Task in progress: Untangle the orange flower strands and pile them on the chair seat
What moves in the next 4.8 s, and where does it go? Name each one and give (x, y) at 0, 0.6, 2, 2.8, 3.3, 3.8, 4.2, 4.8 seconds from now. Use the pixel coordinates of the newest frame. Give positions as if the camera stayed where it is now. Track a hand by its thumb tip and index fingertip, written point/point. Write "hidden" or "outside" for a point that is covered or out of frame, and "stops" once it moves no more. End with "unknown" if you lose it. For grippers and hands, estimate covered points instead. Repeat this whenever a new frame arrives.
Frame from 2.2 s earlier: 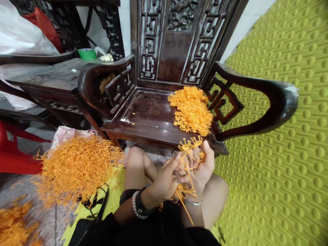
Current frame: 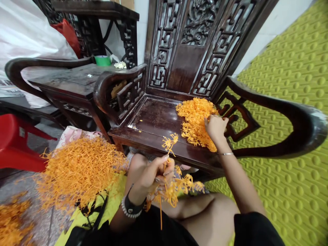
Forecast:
orange flower strand: (169, 179) (163, 185) (113, 198) (126, 187) (150, 198) (165, 184) (175, 166) (189, 182)
small orange floret: hidden (121, 127) (121, 127) (200, 105) hidden hidden hidden hidden
left hand: (167, 155)/(164, 172) (166, 164)/(163, 173) (101, 182)/(97, 200) (102, 171)/(104, 189) (114, 161)/(119, 183) (138, 139)/(139, 158) (126, 142)/(137, 146) (148, 162)/(136, 146)
right hand: (205, 116)/(207, 121) (170, 151)/(165, 136) (122, 117)/(121, 117) (190, 106)/(194, 111) (200, 112)/(208, 118) (184, 141)/(176, 136) (182, 163)/(182, 164) (213, 182)/(192, 174)

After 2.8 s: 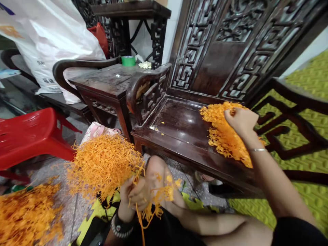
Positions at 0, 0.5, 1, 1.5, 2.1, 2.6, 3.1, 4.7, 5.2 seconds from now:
orange flower strand: (154, 197) (181, 216) (204, 205) (214, 185) (239, 211) (249, 209) (208, 184) (229, 222) (252, 244)
left hand: (131, 176)/(130, 195) (143, 168)/(146, 191) (171, 148)/(170, 168) (156, 149)/(167, 155) (183, 176)/(167, 155) (228, 205)/(219, 206) (202, 176)/(201, 184) (228, 215)/(213, 229) outside
right hand: (223, 112)/(227, 119) (233, 120)/(245, 128) (227, 157)/(212, 149) (223, 183)/(221, 183) (281, 222)/(239, 200) (273, 225)/(251, 195) (243, 190)/(211, 174) (297, 200)/(250, 203) unknown

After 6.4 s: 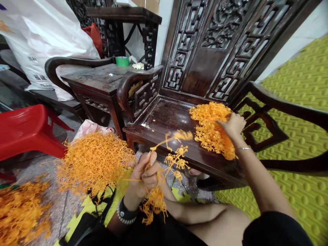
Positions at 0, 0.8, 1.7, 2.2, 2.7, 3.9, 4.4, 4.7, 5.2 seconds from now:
orange flower strand: (163, 171) (183, 188) (174, 170) (173, 170) (161, 181) (185, 183) (220, 242) (215, 223) (208, 198)
left hand: (150, 157)/(148, 166) (176, 175)/(167, 188) (163, 157)/(156, 169) (164, 158)/(155, 169) (153, 167)/(146, 180) (159, 161)/(156, 175) (166, 188)/(150, 204) (173, 190)/(170, 202) (219, 216)/(218, 201)
right hand: (215, 119)/(222, 120) (208, 122)/(208, 147) (217, 115)/(221, 123) (206, 186)/(207, 193) (272, 106)/(260, 114) (237, 160)/(242, 159) unknown

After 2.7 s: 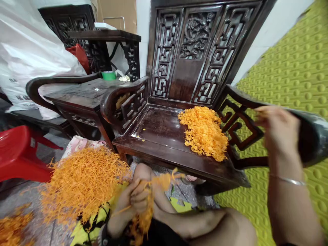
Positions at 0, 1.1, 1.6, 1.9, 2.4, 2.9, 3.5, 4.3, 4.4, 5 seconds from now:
orange flower strand: (150, 195) (175, 193) outside (205, 235) (197, 207) (192, 172) (187, 215) (165, 193) (163, 191) (169, 178)
left hand: (140, 180)/(135, 196) (149, 172)/(147, 188) (153, 203)/(140, 223) (165, 202)/(163, 217) (209, 225)/(209, 207) (192, 176)/(186, 164) (188, 170)/(182, 181) (161, 159)/(158, 175) (160, 155)/(158, 170) (176, 159)/(172, 173)
right hand: (242, 107)/(235, 114) (220, 162)/(224, 161) unknown

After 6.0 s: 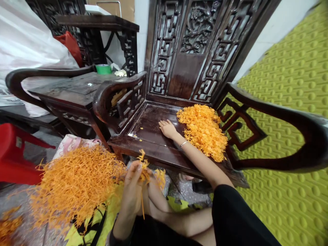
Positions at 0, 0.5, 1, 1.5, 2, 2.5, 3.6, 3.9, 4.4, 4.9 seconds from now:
orange flower strand: (149, 174) (164, 173) (175, 191) (170, 183) (169, 174) (169, 209) (171, 192) (167, 188) (192, 215) (161, 185)
left hand: (142, 166)/(140, 164) (158, 159)/(155, 157) (178, 173)/(176, 186) (165, 166)/(170, 164) (165, 161)/(173, 152) (171, 198)/(188, 206) (146, 157)/(145, 168) (145, 157)/(146, 170) (156, 181)/(147, 206) (132, 164)/(135, 191)
right hand: (159, 129)/(159, 125) (169, 143)/(164, 138) (189, 152)/(189, 164) (203, 124)/(212, 130) (169, 175)/(173, 172) (182, 215)/(174, 218) (198, 146)/(194, 135) (172, 189)/(167, 177) (215, 192)/(220, 222) (227, 130)/(222, 132)

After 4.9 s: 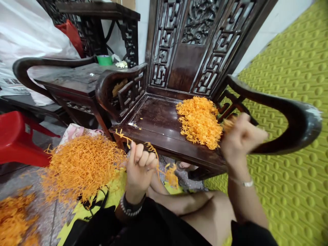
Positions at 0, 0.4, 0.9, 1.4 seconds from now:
orange flower strand: (156, 161) (158, 155) (160, 165) (149, 169)
left hand: (132, 143)/(134, 164) (131, 137)/(130, 150) (133, 142)/(131, 157) (109, 151)/(112, 169)
right hand: (218, 115)/(214, 119) (203, 117)/(206, 117) (173, 149)/(177, 167) unknown

